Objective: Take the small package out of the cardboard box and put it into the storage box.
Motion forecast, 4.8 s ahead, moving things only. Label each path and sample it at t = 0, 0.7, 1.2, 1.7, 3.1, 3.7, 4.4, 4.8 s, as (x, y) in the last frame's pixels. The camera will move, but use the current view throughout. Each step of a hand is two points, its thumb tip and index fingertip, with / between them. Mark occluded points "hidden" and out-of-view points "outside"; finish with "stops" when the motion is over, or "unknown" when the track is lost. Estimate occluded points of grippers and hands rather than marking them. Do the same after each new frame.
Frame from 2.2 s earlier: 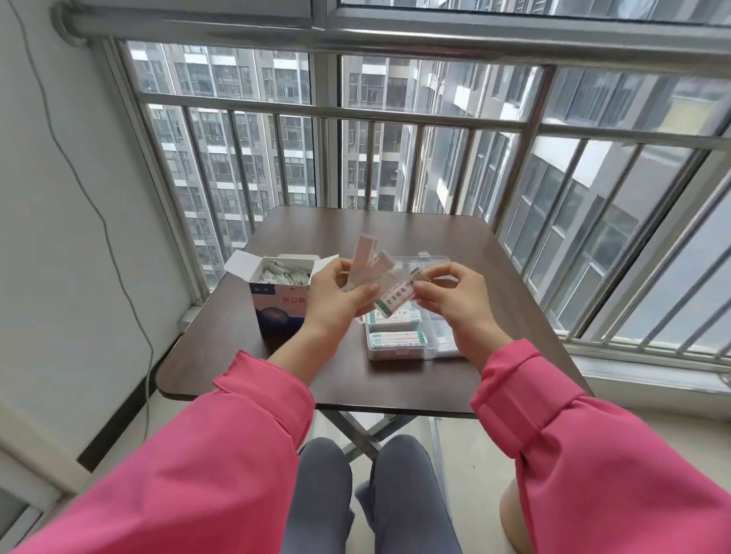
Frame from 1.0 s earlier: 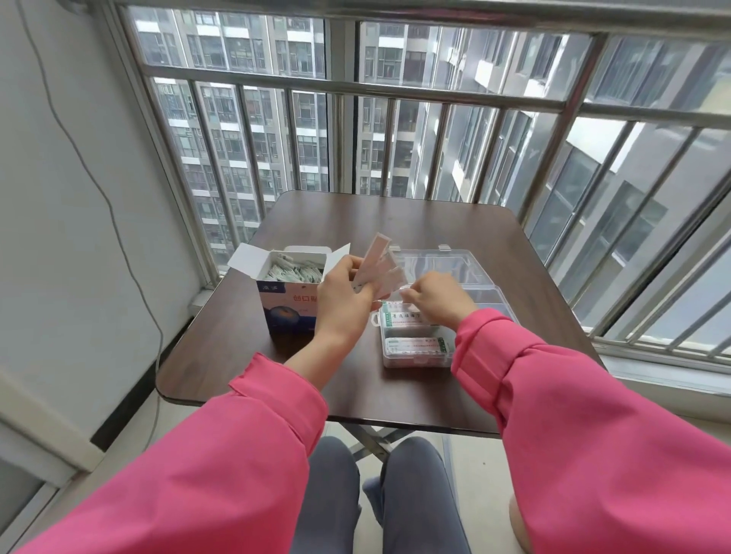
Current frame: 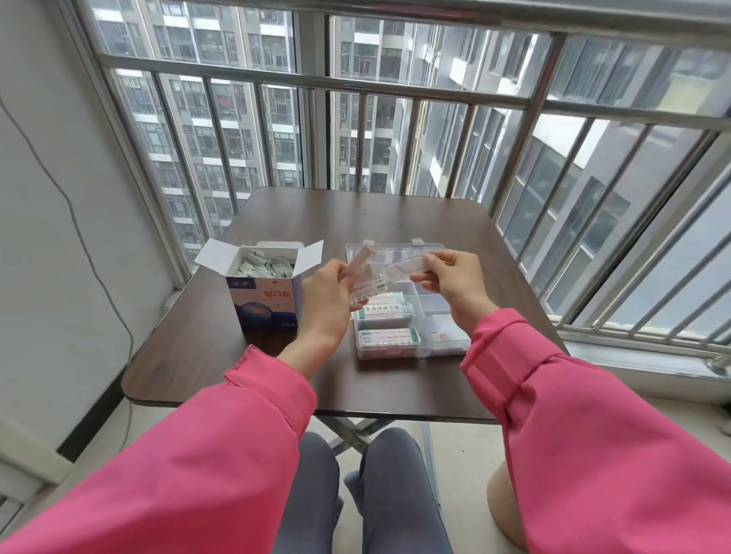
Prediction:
bunch of wrapped bandages: (363, 274) (345, 274) (350, 272) (366, 268) (381, 270) (381, 287) (382, 296) (391, 296)
single wrapped bandage: (403, 270) (377, 286) (377, 296) (383, 297) hidden hidden hidden hidden
left hand: (348, 271)/(353, 275) (327, 279)/(327, 279) (332, 270)/(337, 273) (348, 266)/(355, 269) (376, 268)/(380, 266) (358, 279)/(366, 276) (353, 282)/(355, 273) (376, 277)/(368, 271)
right hand: (427, 259)/(418, 259) (389, 287)/(381, 280) (383, 283)/(377, 284) (385, 275)/(389, 271) (389, 262)/(388, 264) (390, 283)/(391, 282) (401, 281)/(407, 278) (399, 276)/(408, 289)

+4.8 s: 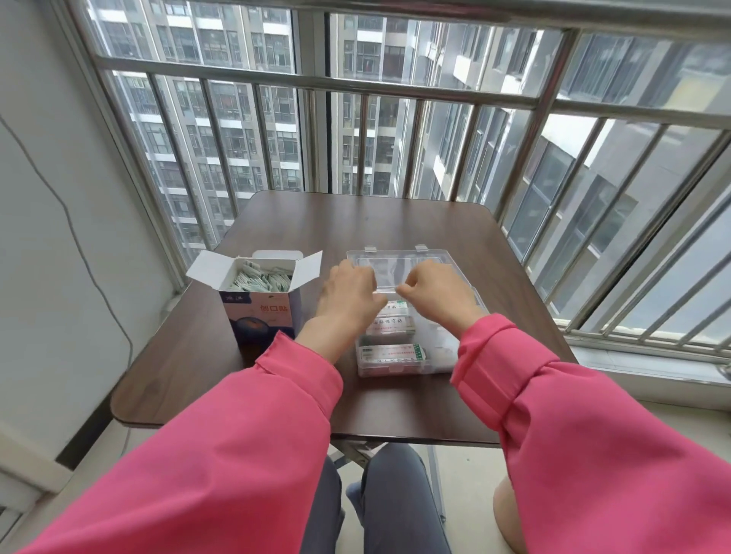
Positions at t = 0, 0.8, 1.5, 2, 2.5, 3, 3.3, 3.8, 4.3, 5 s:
pink and blue cardboard box: (262, 300) (262, 307) (255, 333) (261, 333) (261, 327) (249, 325) stops
small stack of wrapped bandages: hidden hidden hidden (256, 304) (268, 279) (315, 288) (337, 285) (354, 272) (375, 287) (371, 305)
single wrapped bandage: hidden hidden hidden hidden hidden hidden (348, 301) (384, 305) (405, 309) (376, 317)
left hand: (377, 288)/(369, 281) (256, 309)/(252, 241) (251, 342)/(252, 267) (254, 341)/(254, 263) (250, 322)/(253, 254) (310, 265)/(326, 283) (334, 299)/(339, 285) (345, 282)/(351, 279) (346, 289)/(365, 290) (351, 308)/(358, 311)
right hand: (402, 287)/(411, 301) (285, 282)/(293, 263) (250, 283)/(259, 285) (287, 294)/(275, 283) (301, 268)/(294, 268) (341, 284)/(333, 272) (361, 293)/(366, 277) (404, 296)/(407, 286) (426, 306)/(427, 299) (393, 318)/(393, 300)

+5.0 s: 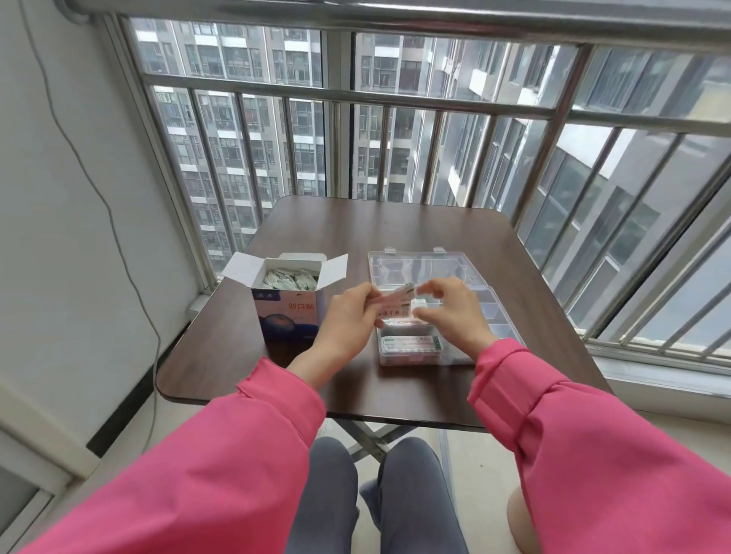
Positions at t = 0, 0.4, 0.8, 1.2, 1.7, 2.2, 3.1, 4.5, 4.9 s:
pink and blue cardboard box: (288, 300) (288, 300) (288, 300) (288, 300) (288, 300) (288, 300) (279, 325) (289, 320) (287, 323)
small stack of wrapped bandages: (394, 298) (412, 306) (414, 329) (408, 340) stops
left hand: (376, 301)/(382, 304) (400, 306)/(402, 310) (396, 323)/(396, 321) (397, 333)/(395, 329) (396, 332)/(392, 327) (310, 300)/(301, 242) (270, 337)/(278, 274) (274, 328)/(288, 271) (276, 330)/(290, 280)
right hand: (414, 312)/(414, 295) (422, 315)/(426, 298) (425, 322)/(427, 323) (424, 333)/(424, 333) (427, 332)/(428, 329) (337, 278)/(335, 254) (290, 315)/(298, 309) (286, 296)/(312, 308) (283, 302)/(281, 288)

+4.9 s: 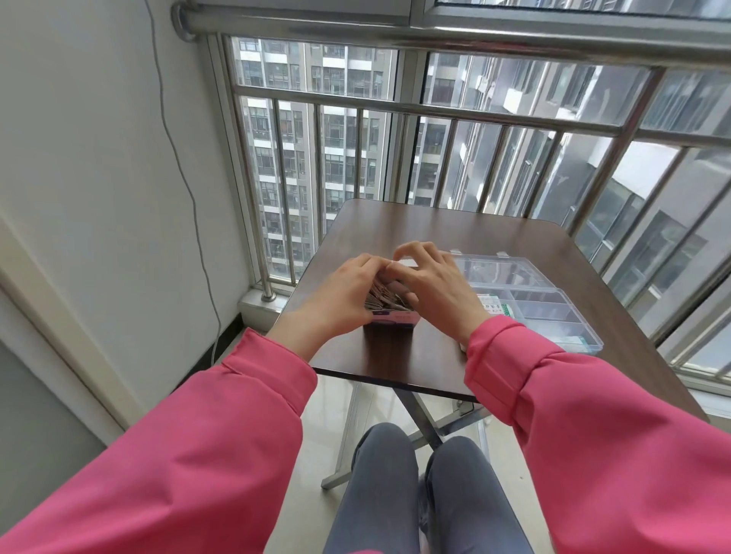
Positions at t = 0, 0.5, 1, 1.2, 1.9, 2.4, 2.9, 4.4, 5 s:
bunch of pale wrapped bandages: hidden (393, 282) (404, 267) (422, 256) (503, 286) (502, 275) (507, 279) (537, 289) (526, 282)
white wrapped bandage: hidden hidden hidden hidden hidden hidden (543, 323) (543, 339) (543, 339)
left hand: (377, 308)/(391, 266) (375, 307)/(388, 259) (372, 295)/(384, 245) (401, 280)/(400, 226) (517, 286)/(512, 309) (492, 286)/(487, 296) (505, 286)/(502, 293) (541, 293)/(548, 298) (540, 296)/(542, 289)
right hand: (394, 282)/(385, 271) (390, 276)/(401, 273) (422, 259)/(425, 257) (442, 248)/(444, 246) (517, 274)/(512, 273) (528, 266)/(525, 266) (571, 315)/(572, 309) (548, 290)/(554, 289) (548, 295)/(559, 294)

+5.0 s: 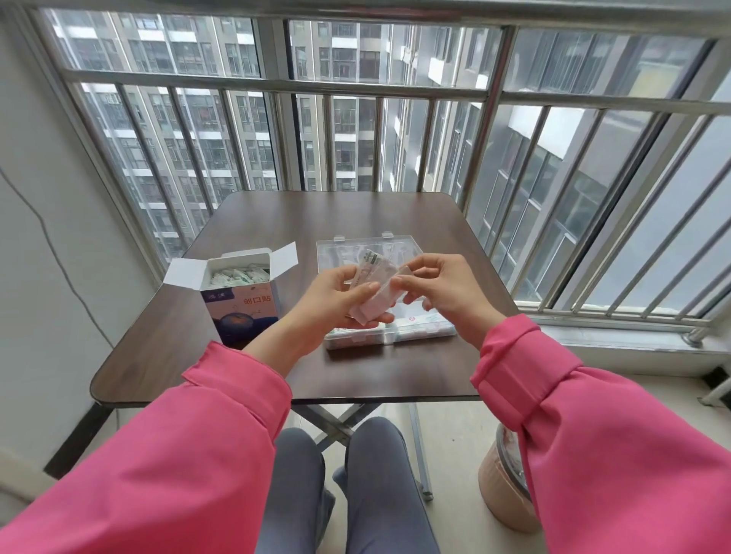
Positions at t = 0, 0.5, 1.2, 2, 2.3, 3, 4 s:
bunch of pale wrapped bandages: (368, 270) (341, 270) (315, 254) (315, 259) (324, 262) (324, 268) (335, 263)
single wrapped bandage: (382, 297) (381, 283) (356, 270) (343, 288) (346, 286) (346, 286) hidden
left hand: (380, 284)/(387, 275) (346, 273)/(352, 277) (311, 263)/(319, 266) (312, 264)/(322, 263) (325, 266)/(335, 270) (318, 269)/(329, 282) (331, 262)/(341, 274)
right hand: (391, 281)/(399, 278) (392, 268)/(400, 257) (367, 272)/(364, 263) (352, 280)/(346, 282) (358, 255)/(348, 253) (370, 238)/(371, 245) (348, 271)/(336, 254)

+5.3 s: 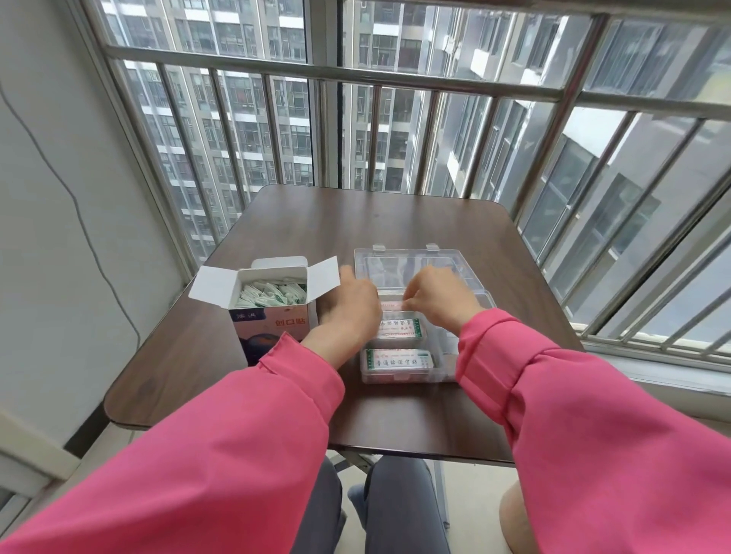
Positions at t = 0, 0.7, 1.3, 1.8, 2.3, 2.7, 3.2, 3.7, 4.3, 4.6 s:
pink and blue cardboard box: (272, 316) (272, 316) (272, 316) (276, 325) (270, 335) (274, 333) (278, 320) (269, 311) stops
pinkish wrapped bandage: hidden hidden hidden hidden hidden (268, 302) (297, 296) (376, 286) (394, 297) (386, 309)
left hand: (368, 294)/(367, 292) (380, 294)/(374, 284) (275, 297)/(270, 242) (257, 346)/(260, 272) (256, 357)/(263, 285) (252, 354)/(262, 284) (264, 341)/(257, 264) (349, 277)/(354, 239) (345, 318)/(358, 281) (346, 312)/(359, 288)
right hand: (403, 303)/(402, 303) (409, 291)/(408, 297) (327, 283)/(316, 259) (292, 299)/(293, 296) (262, 301)/(276, 294) (289, 280)/(290, 284) (315, 277)/(317, 290) (400, 296)/(398, 284) (412, 290)/(406, 286) (401, 300)/(393, 295)

